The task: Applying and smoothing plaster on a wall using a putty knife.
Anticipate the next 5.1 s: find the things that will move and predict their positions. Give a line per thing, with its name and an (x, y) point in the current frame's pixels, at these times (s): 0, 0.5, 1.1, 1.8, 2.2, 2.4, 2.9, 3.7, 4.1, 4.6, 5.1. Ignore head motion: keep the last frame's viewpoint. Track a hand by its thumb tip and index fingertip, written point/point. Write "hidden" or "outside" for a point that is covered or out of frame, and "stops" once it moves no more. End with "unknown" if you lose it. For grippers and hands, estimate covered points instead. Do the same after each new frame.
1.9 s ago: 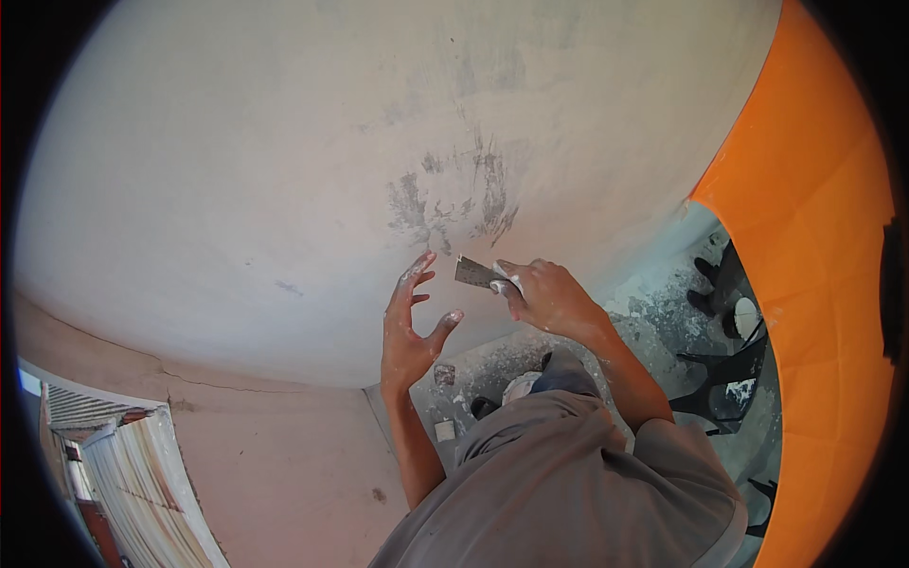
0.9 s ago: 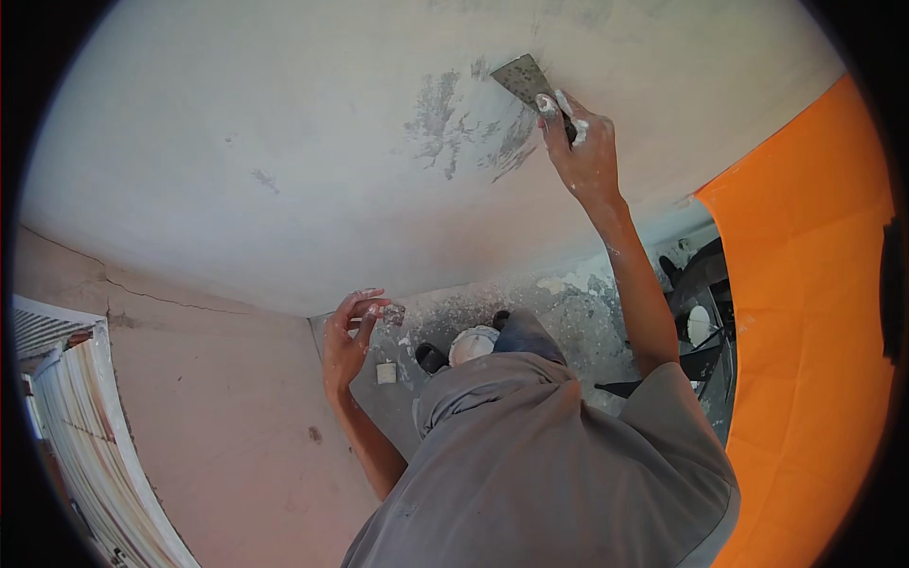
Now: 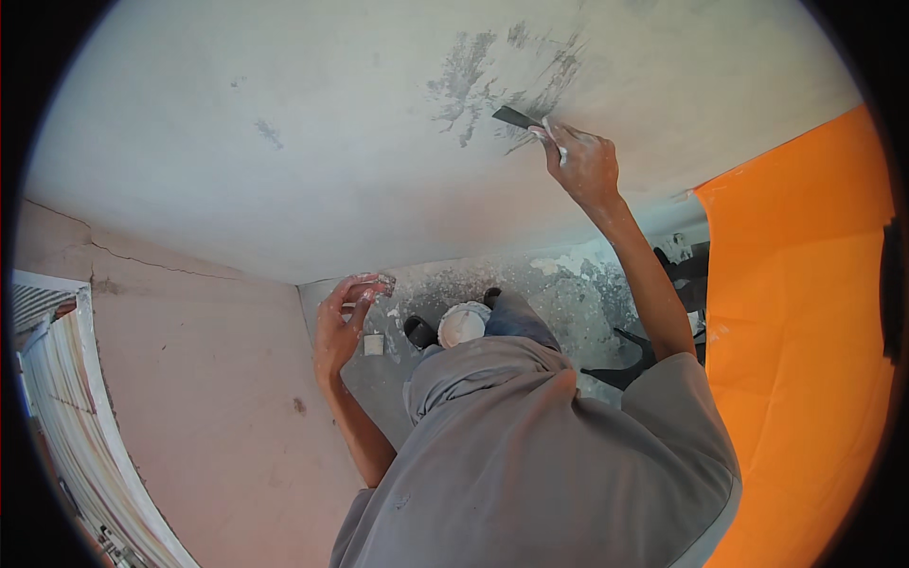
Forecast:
metal putty knife with wooden handle: (531, 125) (532, 125) (459, 143) (372, 150) (379, 154) (375, 150) (369, 149) (361, 136) (371, 146) (369, 140) (364, 145)
left hand: (368, 292)/(373, 277) (374, 290)/(377, 274) (367, 182)/(375, 162) (366, 136)/(374, 147) (373, 144)/(386, 157) (363, 138)/(380, 152) (361, 132)/(369, 157) (350, 124)/(357, 145) (361, 135)/(361, 150) (364, 123)/(367, 139) (354, 114)/(345, 127)
right hand: (546, 133)/(547, 122) (548, 130)/(551, 117) (461, 125)/(447, 139) (377, 146)/(378, 128) (386, 152)/(390, 138) (380, 151)/(385, 142) (375, 141)/(375, 133) (366, 132)/(358, 131) (377, 133)/(369, 136) (381, 126)/(373, 131) (369, 124)/(355, 135)

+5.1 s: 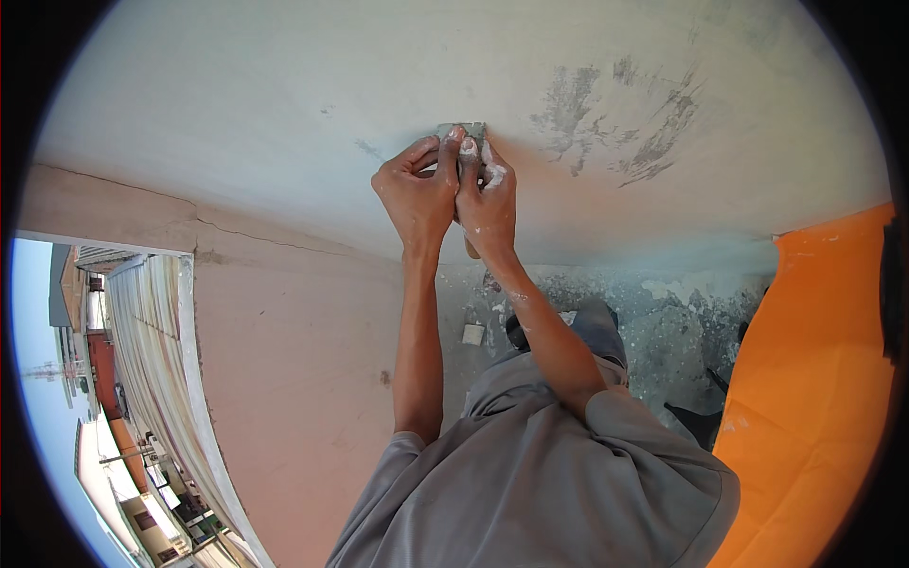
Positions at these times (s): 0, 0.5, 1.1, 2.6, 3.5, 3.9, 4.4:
left hand: (452, 134)/(445, 145) (467, 149)/(468, 160) (456, 140)/(450, 150) (457, 148)/(465, 155) (455, 138)/(467, 146) (445, 132)/(455, 141) (447, 132)/(459, 142)
right hand: (467, 144)/(455, 153) (479, 155)/(474, 157) (465, 152)/(448, 158) (471, 150)/(462, 157) (467, 143)/(461, 154) stops

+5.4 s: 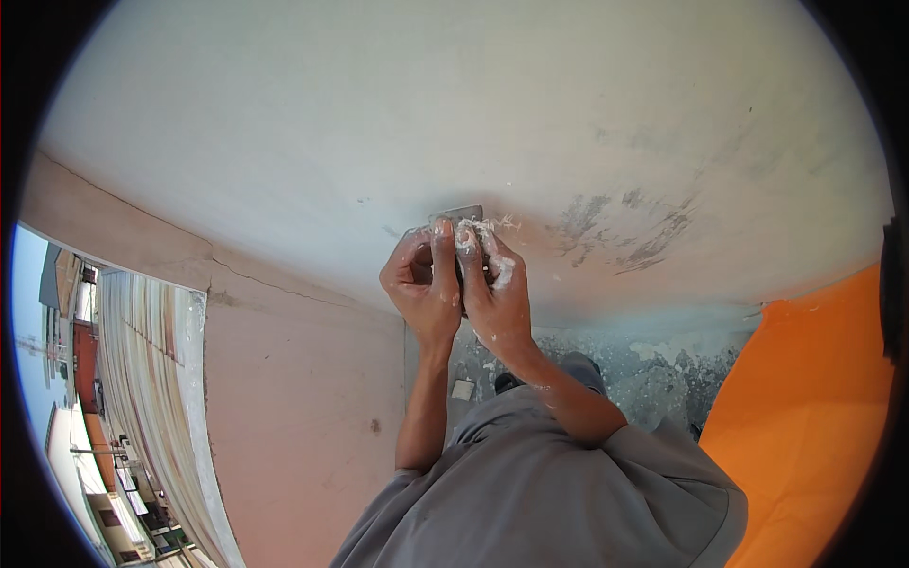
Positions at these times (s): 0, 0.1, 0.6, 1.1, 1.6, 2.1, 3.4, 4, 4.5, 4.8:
metal putty knife with wooden handle: (460, 247) (464, 290) (497, 288) (486, 273) (490, 275) (486, 275) (506, 269) (495, 277) stops
left hand: (444, 231)/(454, 245) (452, 280)/(462, 290) (496, 283)/(508, 282) (480, 254)/(498, 261) (485, 259)/(510, 271) (485, 252)/(504, 268) (503, 252)/(528, 267) (487, 262)/(508, 274) (487, 260)/(491, 266) (489, 261)/(497, 268)
right hand: (465, 242)/(456, 258) (473, 290)/(466, 295) (505, 296)/(495, 302) (486, 272)/(469, 286) (492, 279)/(482, 282) (488, 275)/(473, 276) (511, 274)/(502, 286) (494, 288)/(487, 297) (486, 281)/(469, 278) (487, 283)/(473, 282)

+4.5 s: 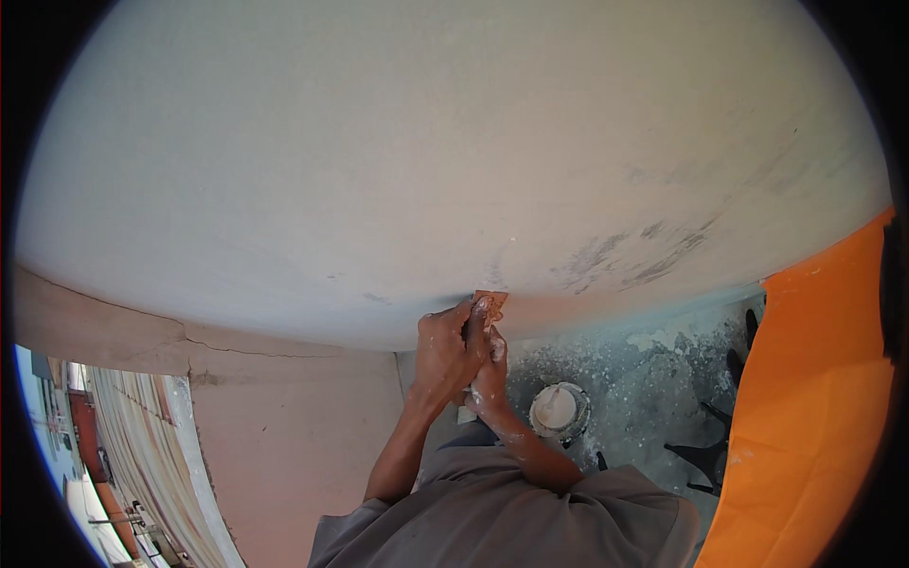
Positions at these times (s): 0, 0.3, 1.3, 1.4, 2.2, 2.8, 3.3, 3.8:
metal putty knife with wooden handle: (486, 321) (486, 320) (494, 312) (496, 314) (517, 308) (496, 310) (504, 307) (506, 306)
left hand: (480, 306)/(485, 310) (482, 306)/(490, 309) (489, 294)/(503, 296) (491, 298)/(502, 303) (498, 292)/(533, 295) (489, 290)/(501, 293) (492, 290)/(521, 302) (496, 287)/(518, 293)
right hand: (480, 324)/(462, 324) (482, 325)/(466, 326) (490, 319)/(472, 326) (492, 320)/(471, 329) (522, 315)/(519, 324) (486, 319)/(470, 319) (508, 314)/(496, 321) (509, 311)/(497, 315)

